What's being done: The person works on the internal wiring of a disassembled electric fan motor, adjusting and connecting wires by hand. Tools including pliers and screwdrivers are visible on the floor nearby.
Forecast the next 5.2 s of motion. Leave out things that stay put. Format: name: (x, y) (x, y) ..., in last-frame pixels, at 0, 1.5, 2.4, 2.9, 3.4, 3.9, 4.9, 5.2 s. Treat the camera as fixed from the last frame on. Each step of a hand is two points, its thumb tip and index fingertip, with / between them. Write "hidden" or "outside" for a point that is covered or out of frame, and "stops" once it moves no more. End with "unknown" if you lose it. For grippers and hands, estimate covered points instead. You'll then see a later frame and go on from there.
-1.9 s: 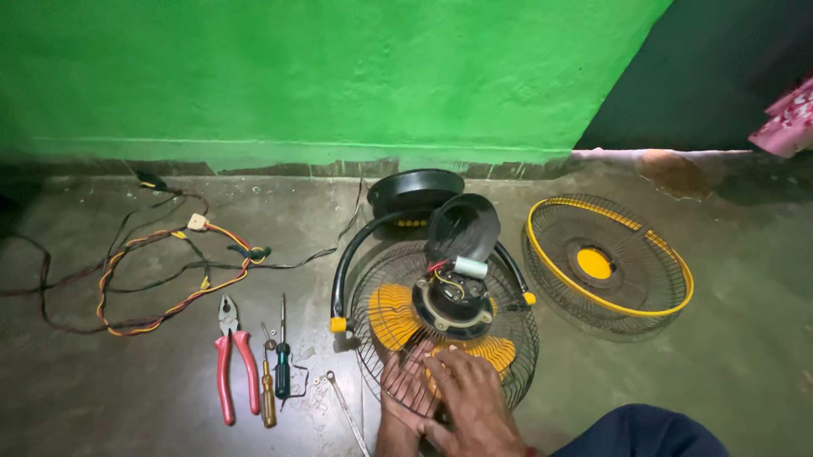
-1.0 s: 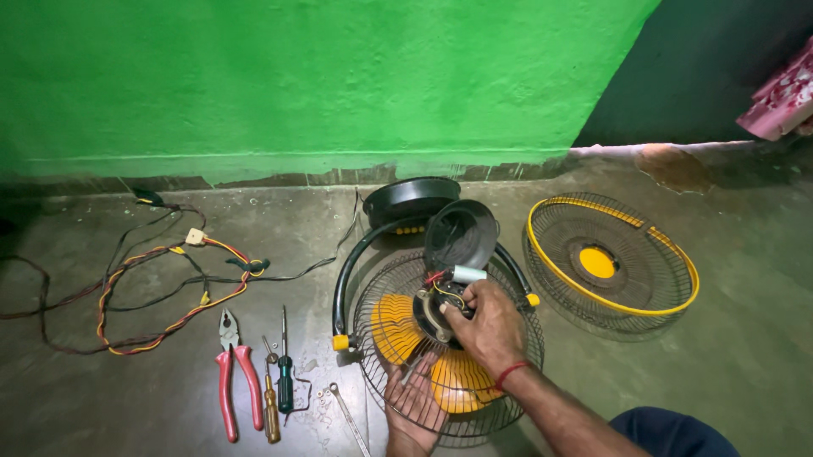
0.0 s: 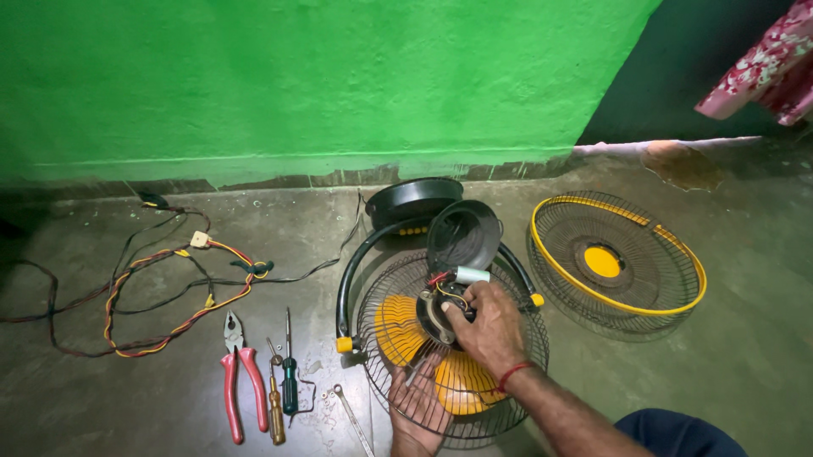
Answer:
right hand: (452, 309)/(471, 300) (463, 309)/(460, 303) (472, 314)/(462, 297) (472, 319)/(458, 300) (461, 318)/(460, 298) (472, 311)/(460, 297) stops

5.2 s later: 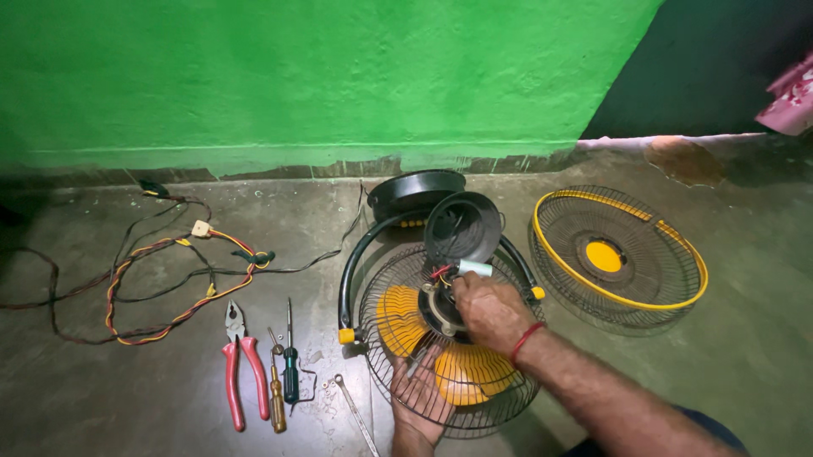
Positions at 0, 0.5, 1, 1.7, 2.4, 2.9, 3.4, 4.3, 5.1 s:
black and yellow electric fan: (448, 296) (452, 296) (448, 294) (450, 293) (457, 291) (460, 297) (459, 297) (459, 304) (415, 320)
left hand: (399, 360)/(436, 344) (403, 361)/(438, 347) (400, 362)/(433, 346) (402, 360)/(439, 346) (388, 363)/(427, 345) (384, 341)/(398, 356) (421, 358)/(367, 342) (351, 340)/(334, 318) (335, 334)/(330, 310)
right hand: (473, 307)/(470, 293) (475, 315)/(464, 297) (472, 305)/(468, 291) (476, 304)/(466, 291) (491, 317)/(492, 301) (510, 370)/(514, 339) (502, 384)/(506, 341) (460, 382)/(457, 362) (326, 393)/(326, 382)

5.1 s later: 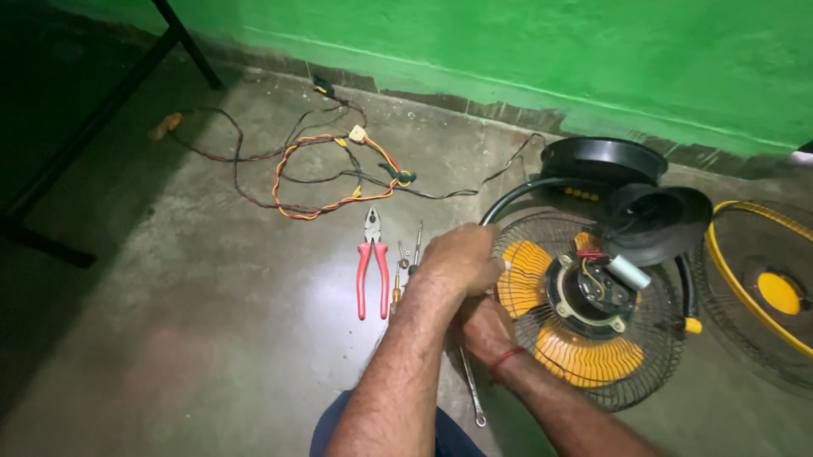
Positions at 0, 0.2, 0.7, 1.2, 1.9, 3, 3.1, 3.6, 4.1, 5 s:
black and yellow electric fan: (589, 279) (586, 279) (585, 276) (605, 272) stops
left hand: (497, 265)/(492, 240) (499, 262)/(491, 244) (508, 267)/(496, 247) (531, 284)/(517, 253) (589, 337)/(598, 283) (596, 340)/(595, 280) stops
right hand: (450, 315)/(449, 305) (441, 315)/(447, 307) (425, 310)/(431, 294) (473, 326)/(471, 318) (655, 303)/(655, 295) (649, 298)/(651, 292) (650, 296)/(654, 292) (643, 296)/(649, 291) (642, 298)/(644, 291) (638, 302)/(646, 290)

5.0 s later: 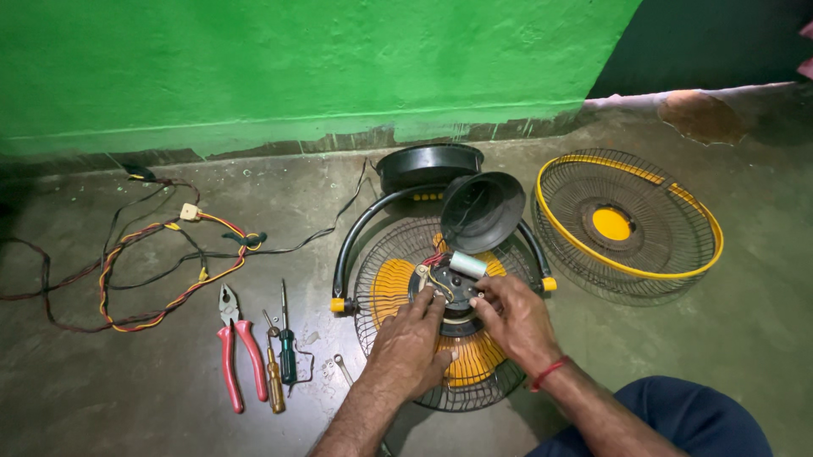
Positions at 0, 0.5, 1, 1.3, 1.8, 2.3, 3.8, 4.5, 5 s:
right hand: (478, 304)/(482, 290) (483, 297)/(485, 289) (483, 300)/(485, 288) (484, 301)/(487, 289) (481, 301)/(493, 297) (508, 305)/(499, 299) (506, 308)/(488, 294) (507, 311)/(489, 292) (485, 298)/(493, 293)

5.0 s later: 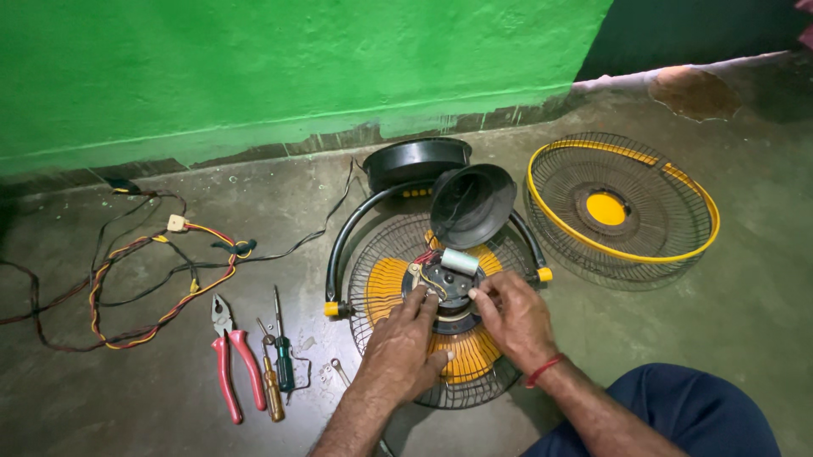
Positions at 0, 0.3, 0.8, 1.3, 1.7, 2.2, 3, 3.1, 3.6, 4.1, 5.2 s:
left hand: (445, 360)/(428, 295) (446, 360)/(428, 295) (444, 361)/(428, 295) (444, 361)/(427, 295) (444, 361)/(427, 295) (445, 362)/(427, 296) (446, 361)/(428, 296) (445, 361)/(428, 296) (445, 361)/(428, 295) (440, 337)/(430, 306) (420, 358)/(359, 327)
right hand: (476, 294)/(484, 288) (475, 293)/(483, 289) (477, 295)/(478, 289) (478, 296)/(477, 289) (473, 294)/(485, 294) (472, 294)/(482, 294) (471, 294)/(481, 293) (472, 296)/(484, 292) (476, 294)/(485, 291) (482, 313)/(477, 296) (482, 355)/(494, 304)

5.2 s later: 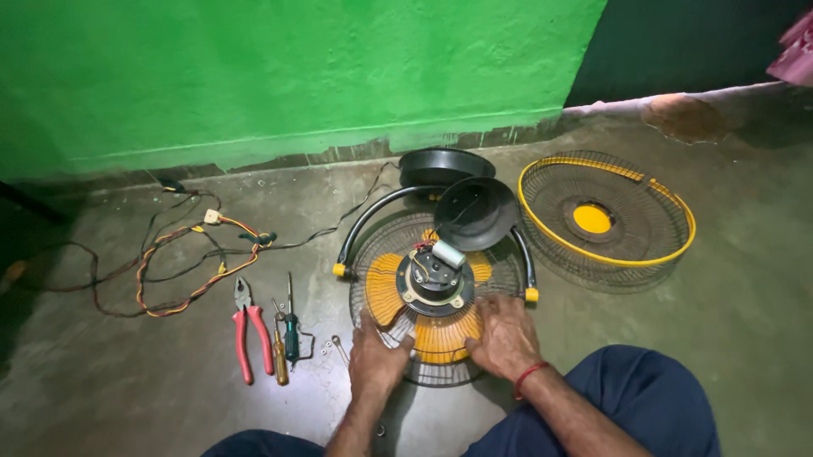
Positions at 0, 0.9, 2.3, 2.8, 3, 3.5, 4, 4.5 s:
left hand: (411, 340)/(360, 311) (386, 330)/(397, 346) (371, 358)/(412, 341) (380, 354)/(434, 343) (380, 356)/(428, 346) (375, 356)/(427, 339) (405, 354)/(430, 331) (394, 348)/(434, 331)
right hand: (466, 341)/(480, 297) (456, 384)/(461, 302) (456, 376)/(436, 317) (457, 376)/(435, 317) (458, 376)/(435, 317) (461, 372)/(436, 318) (460, 369)/(438, 321) (457, 376)/(440, 323)

